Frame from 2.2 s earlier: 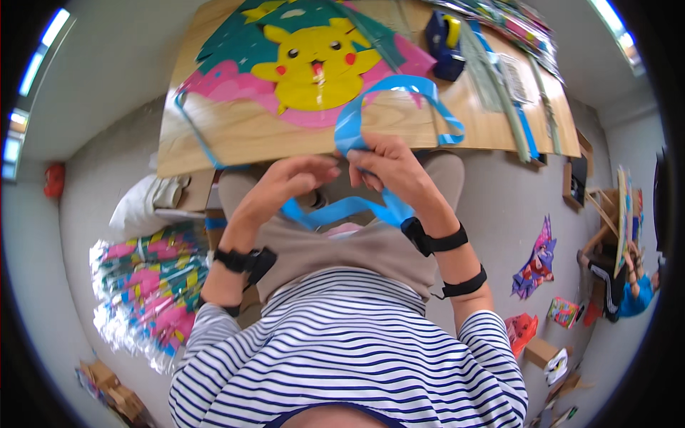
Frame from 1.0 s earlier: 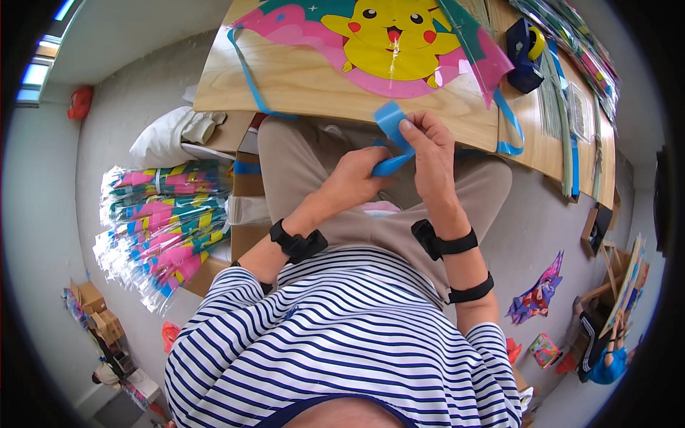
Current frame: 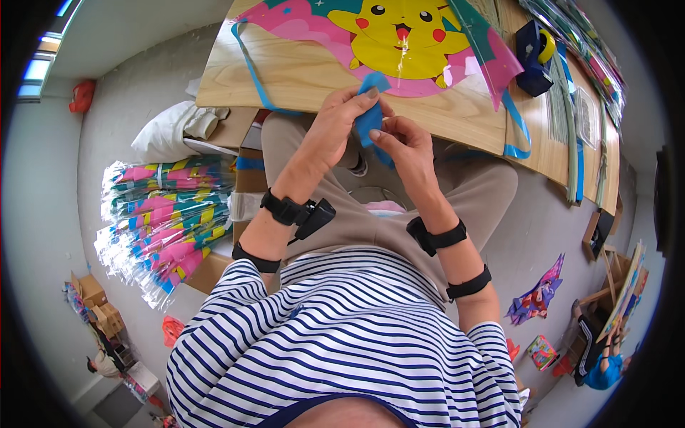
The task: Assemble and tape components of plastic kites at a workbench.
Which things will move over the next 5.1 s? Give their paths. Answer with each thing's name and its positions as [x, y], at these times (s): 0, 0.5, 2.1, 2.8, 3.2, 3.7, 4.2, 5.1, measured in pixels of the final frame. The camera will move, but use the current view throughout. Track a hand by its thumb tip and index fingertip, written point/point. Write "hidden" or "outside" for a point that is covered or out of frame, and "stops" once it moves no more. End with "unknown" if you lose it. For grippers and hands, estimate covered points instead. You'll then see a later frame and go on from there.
blue plastic ribbon: [369, 112] [375, 107] [385, 97] [387, 96] [380, 96] [382, 92] [381, 93] [387, 94]
left hand: [372, 90]/[384, 103] [365, 113]/[365, 97] [385, 126]/[390, 103] [386, 126]/[391, 104] [385, 129]/[389, 105] [387, 127]/[390, 104] [390, 135]/[390, 105] [397, 142]/[391, 111]
right hand: [373, 133]/[378, 130] [376, 131]/[381, 140] [378, 150]/[380, 154] [388, 155]/[391, 160] [498, 98]/[497, 95] [401, 107]/[392, 92] [402, 106]/[393, 93] [430, 93]/[430, 76]

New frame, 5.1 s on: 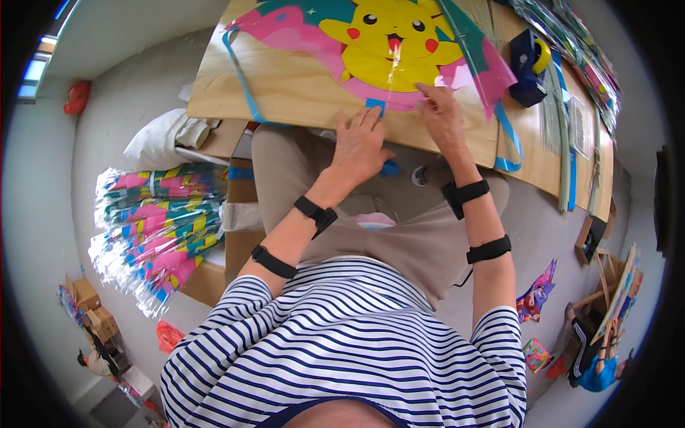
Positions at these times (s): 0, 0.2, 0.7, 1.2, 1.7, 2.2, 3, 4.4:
right hand: [419, 104]/[419, 87] [516, 93]/[520, 90] [537, 75]/[536, 81] [532, 96]/[530, 94] [525, 98]/[521, 99] [518, 110]/[520, 109] [382, 87]/[383, 85] [378, 95]/[386, 89]

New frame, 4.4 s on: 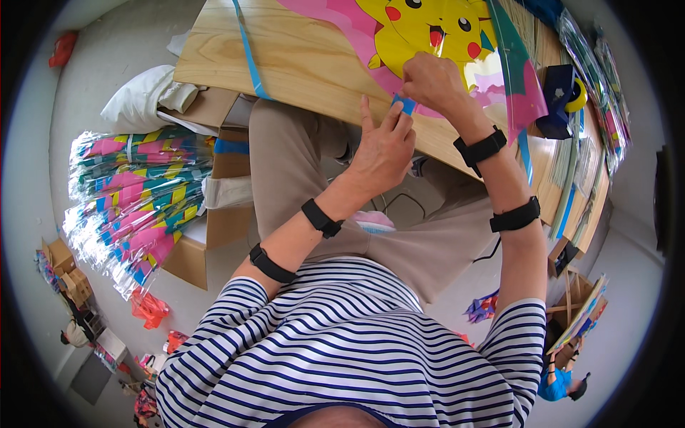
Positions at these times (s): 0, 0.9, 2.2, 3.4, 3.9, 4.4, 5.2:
right hand: [406, 89]/[416, 84] [398, 88]/[413, 89] [560, 127]/[558, 123] [553, 127]/[551, 127] [424, 95]/[426, 91] [417, 95]/[416, 91] [417, 92]/[416, 93]

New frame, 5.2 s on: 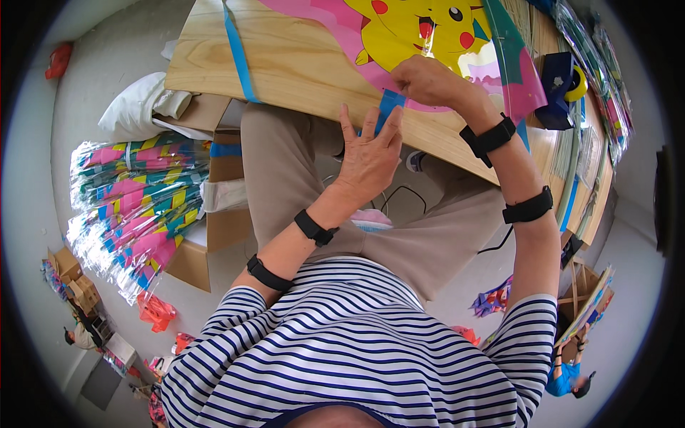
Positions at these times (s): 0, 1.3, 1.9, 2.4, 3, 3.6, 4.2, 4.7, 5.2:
blue plastic ribbon: [391, 104] [387, 104] [385, 99] [377, 92] [373, 91] [368, 89] [367, 90] [370, 91] [380, 93]
blue plastic ribbon: hidden hidden hidden [571, 205] [571, 205] [567, 207] [576, 214] [589, 236] [595, 245]
left hand: [395, 159]/[397, 120] [393, 159]/[399, 117] [386, 156]/[398, 117] [377, 145]/[385, 113] [372, 147]/[378, 113] [369, 148]/[375, 111] [369, 149]/[375, 112] [371, 150]/[378, 112] [384, 150]/[389, 117]
right hand: [408, 86]/[408, 87] [398, 94]/[412, 89] [399, 83]/[412, 84] [518, 177]/[517, 179] [561, 214]/[561, 223] [555, 215]/[553, 220] [569, 229]/[567, 230] [590, 271]/[586, 264] [584, 220]/[578, 214]

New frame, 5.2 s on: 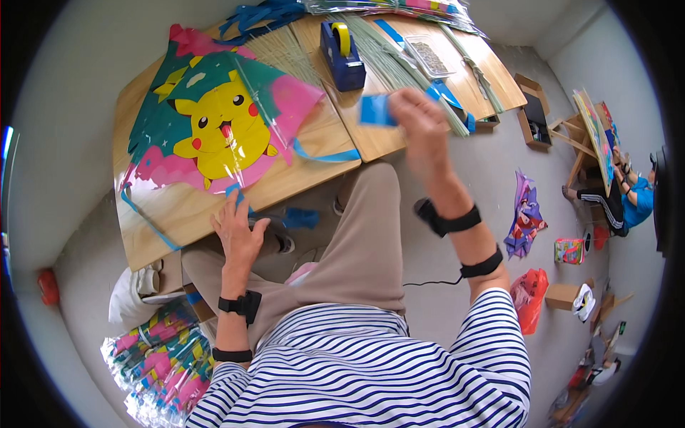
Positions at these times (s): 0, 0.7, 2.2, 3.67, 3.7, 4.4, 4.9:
blue plastic ribbon: [379, 110] [261, 261] [258, 220] [258, 205] [258, 204] [256, 191] [257, 190]
left hand: [263, 223]/[247, 202] [257, 240]/[250, 217] [261, 229]/[257, 221] [274, 232]/[268, 223] [274, 233]/[268, 224] [273, 211]/[265, 191] [276, 212]/[267, 192]
right hand: [393, 105]/[383, 112] [291, 272]/[293, 276] [291, 200]/[289, 204] [261, 193]/[256, 195] [263, 195]/[259, 198] [284, 213]/[279, 215] [282, 214]/[277, 215]

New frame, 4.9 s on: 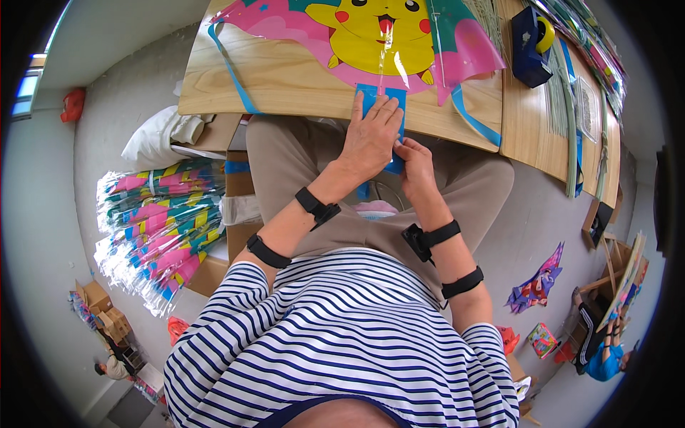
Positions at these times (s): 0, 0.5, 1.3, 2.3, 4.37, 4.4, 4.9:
right hand: [394, 141]/[388, 138] [394, 143]/[390, 146] [549, 66]/[546, 69] [539, 75]/[538, 73] [403, 80]/[404, 81] stops

